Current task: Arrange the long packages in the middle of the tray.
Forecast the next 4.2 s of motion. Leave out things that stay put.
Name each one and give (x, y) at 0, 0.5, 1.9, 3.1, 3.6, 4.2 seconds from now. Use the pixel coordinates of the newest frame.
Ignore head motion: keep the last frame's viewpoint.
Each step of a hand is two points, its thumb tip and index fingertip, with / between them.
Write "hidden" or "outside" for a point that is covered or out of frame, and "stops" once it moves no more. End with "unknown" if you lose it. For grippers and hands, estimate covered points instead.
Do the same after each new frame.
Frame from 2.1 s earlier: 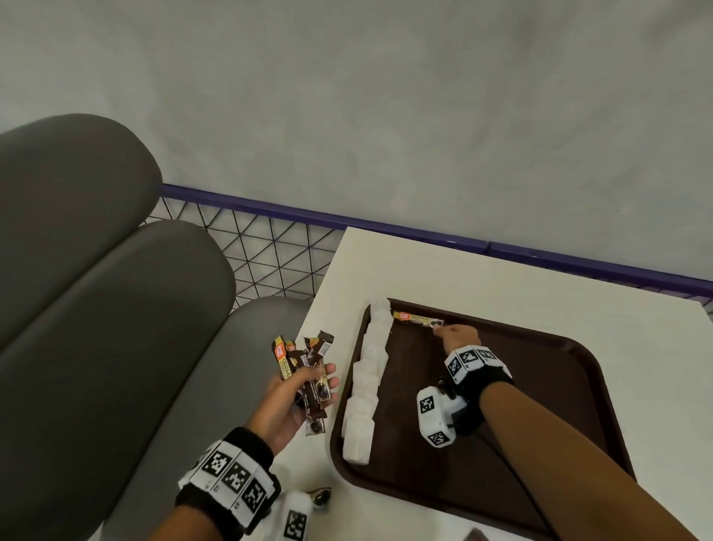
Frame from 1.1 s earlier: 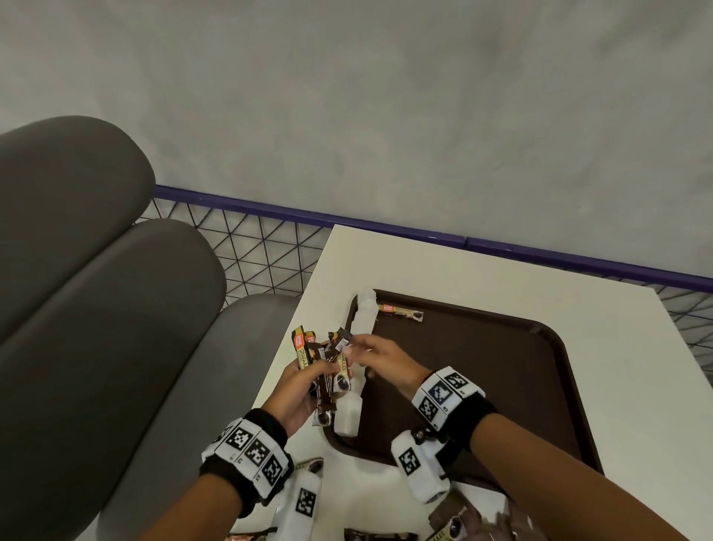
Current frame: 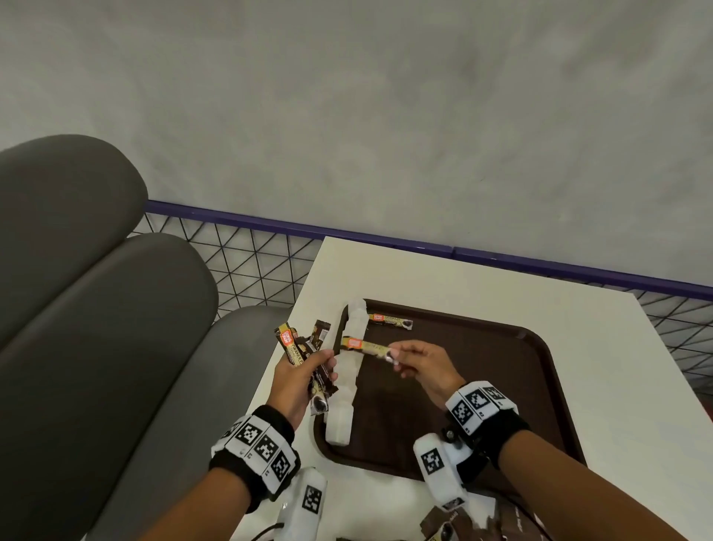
yellow-brown coffee stick: (369, 349) (390, 332) stops
yellow-brown coffee stick: hidden hidden hidden (349, 359) (350, 358) (409, 342)
bunch of coffee sticks: (308, 359) (280, 362) (311, 384) (298, 366) (298, 364) (280, 374)
left hand: (329, 351)/(329, 348) (303, 353)/(301, 348) (340, 380)/(336, 355) (327, 363)/(321, 345) (326, 357)/(323, 347) (306, 359)/(302, 347)
right hand: (392, 354)/(387, 349) (410, 332)/(410, 332) (333, 358)/(335, 354) (380, 348)/(381, 334) (376, 356)/(373, 351) (430, 343)/(426, 338)

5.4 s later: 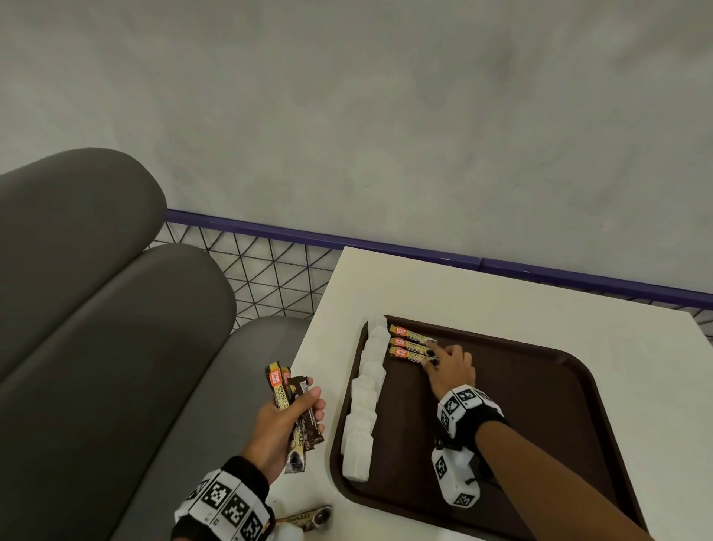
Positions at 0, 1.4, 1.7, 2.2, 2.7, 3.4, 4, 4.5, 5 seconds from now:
yellow-brown coffee stick: hidden (359, 391) (367, 404) (421, 374) (411, 370) stops
yellow-brown coffee stick: hidden hidden hidden hidden hidden (327, 408) (348, 403) (363, 413) (416, 380)
bunch of coffee sticks: (293, 409) (313, 410) (312, 403) (306, 404) (292, 400) (306, 398) (323, 398) (315, 399) (306, 409)
left hand: (319, 391)/(318, 378) (340, 392)/(339, 390) (337, 393)/(333, 378) (331, 383)/(329, 389) (306, 391)/(309, 386) (322, 392)/(330, 383) (343, 392)/(350, 378) (339, 399)/(337, 387) (329, 396)/(326, 395)
right hand: (425, 356)/(431, 337) (391, 390)/(383, 400) (397, 396)/(390, 408) (443, 379)/(445, 381) (433, 370)/(435, 376) (440, 371)/(452, 366) (351, 425)/(354, 426) (382, 426)/(383, 417) (443, 389)/(439, 387)

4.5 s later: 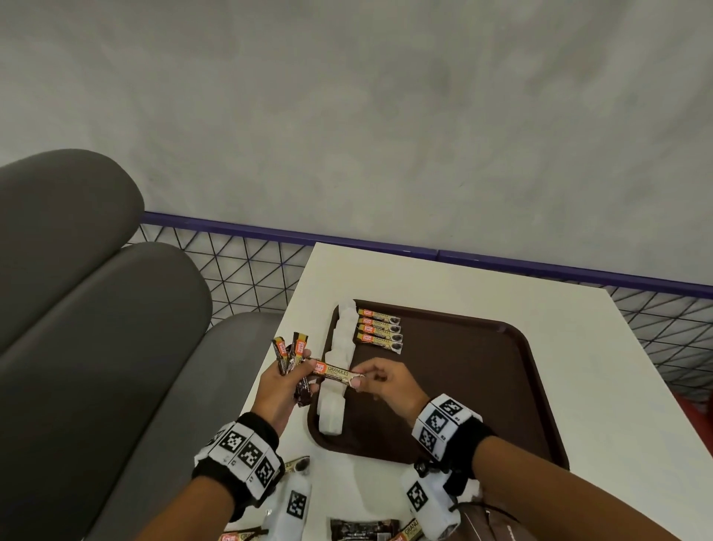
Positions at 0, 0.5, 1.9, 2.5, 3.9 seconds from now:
yellow-brown coffee stick: (335, 374) (382, 351) (377, 350) stops
yellow-brown coffee stick: hidden hidden hidden (339, 363) (375, 362)
bunch of coffee sticks: (293, 361) (286, 371) (310, 367) (292, 363) (282, 369)
left hand: (314, 360)/(312, 351) (305, 359)/(303, 359) (320, 361)/(325, 348) (307, 353)/(318, 353) (295, 362)/(297, 356)
right hand: (352, 381)/(352, 373) (404, 356)/(401, 355) (324, 394)/(334, 376) (360, 373)/(354, 366) (395, 360)/(397, 366)

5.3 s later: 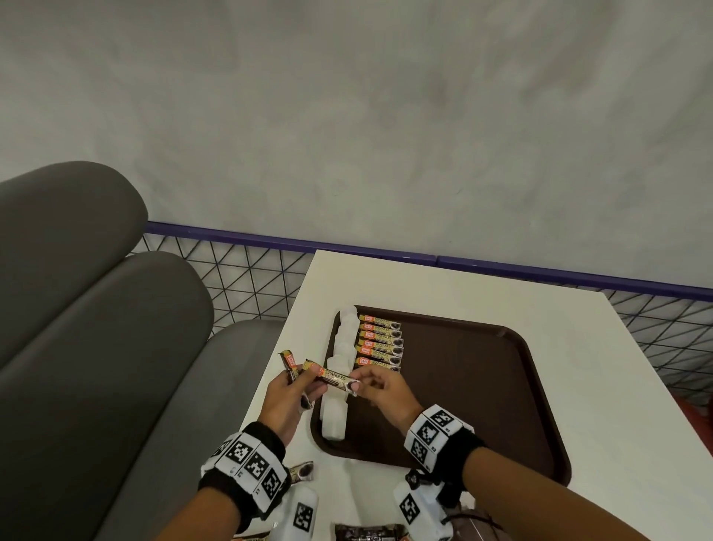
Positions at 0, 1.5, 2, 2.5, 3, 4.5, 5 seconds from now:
yellow-brown coffee stick: (331, 377) (377, 377) stops
yellow-brown coffee stick: (294, 375) (316, 383) (334, 382) (378, 393) stops
yellow-brown coffee stick: (417, 532) (417, 532) (417, 532) (417, 532) (417, 532) (368, 534) hidden
yellow-brown coffee stick: (369, 533) (369, 533) (369, 533) (369, 533) (369, 533) (349, 525) (349, 493)
yellow-brown coffee stick: (301, 472) (301, 472) (301, 472) (301, 472) (301, 472) (272, 482) (294, 481)
yellow-brown coffee stick: (260, 536) (260, 536) (260, 536) (260, 536) (260, 536) (285, 494) hidden
left hand: (316, 366)/(322, 366) (310, 373)/(305, 377) (327, 372)/(325, 373) (292, 385)/(296, 378) (271, 408)/(275, 400) (261, 491)/(268, 470) (279, 482)/(281, 474)
right hand: (351, 385)/(350, 379) (396, 362)/(404, 360) (352, 396)/(354, 394) (399, 398)/(394, 400) (391, 383)/(395, 390) (367, 536)/(364, 506) (363, 507)/(356, 485)

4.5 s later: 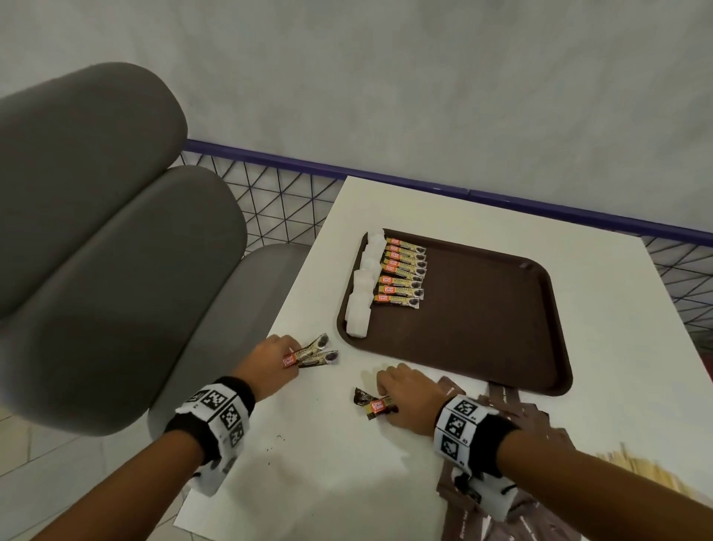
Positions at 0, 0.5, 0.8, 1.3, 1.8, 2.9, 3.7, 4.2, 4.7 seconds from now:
yellow-brown coffee stick: (382, 407) hidden hidden hidden hidden (373, 316) (401, 307) (397, 301) (392, 297)
yellow-brown coffee stick: (367, 398) (368, 375) (365, 350) (353, 340) hidden hidden (330, 297) (337, 292) (356, 295)
yellow-brown coffee stick: (305, 350) (325, 352) (320, 328) (337, 324) (349, 319) (343, 331) (307, 311) (310, 309) (324, 301)
yellow-brown coffee stick: (316, 359) hidden hidden hidden hidden (336, 308) (294, 298) (299, 297) (314, 299)
left hand: (294, 365)/(300, 352) (308, 361)/(311, 355) (310, 345)/(316, 328) (363, 341)/(349, 331) (372, 324)/(365, 322) (364, 320)/(361, 319) (325, 307)/(322, 301) (331, 306)/(323, 304) (342, 310)/(339, 304)
right hand: (382, 406)/(380, 385) (380, 386)/(374, 370) (371, 360)/(368, 348) (363, 355)/(359, 335) (374, 343)/(368, 332) (382, 331)/(381, 298) (416, 319)/(417, 322) (416, 312)/(419, 320) (407, 305)/(407, 309)

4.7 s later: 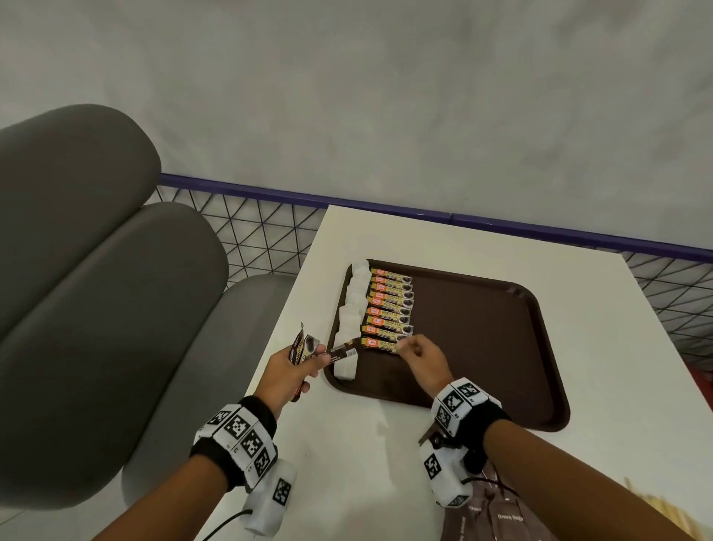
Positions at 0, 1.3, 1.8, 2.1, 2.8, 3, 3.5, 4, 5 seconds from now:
yellow-brown coffee stick: (340, 350) (381, 356) (389, 359) (378, 361) stops
yellow-brown coffee stick: (306, 357) (331, 356) (295, 378) (289, 379) (306, 370) (318, 364) (330, 361) (335, 372) (391, 369)
yellow-brown coffee stick: (297, 348) (320, 349) (280, 353) (275, 356) (289, 353) (299, 349) (309, 338) (321, 345) (294, 348)
left hand: (327, 356)/(324, 349) (353, 361)/(344, 355) (311, 364)/(313, 350) (303, 368)/(310, 352) (317, 359)/(320, 347) (327, 359)/(328, 351) (342, 347)/(323, 358) (352, 356)/(346, 357) (303, 346)/(300, 350)
right hand: (396, 344)/(396, 348) (358, 360)/(356, 362) (403, 362)/(398, 350) (399, 363)/(397, 359) (397, 347)/(397, 344) (367, 352)/(368, 352) (322, 385)/(338, 382) (344, 349)/(347, 351) (414, 370)/(411, 371)

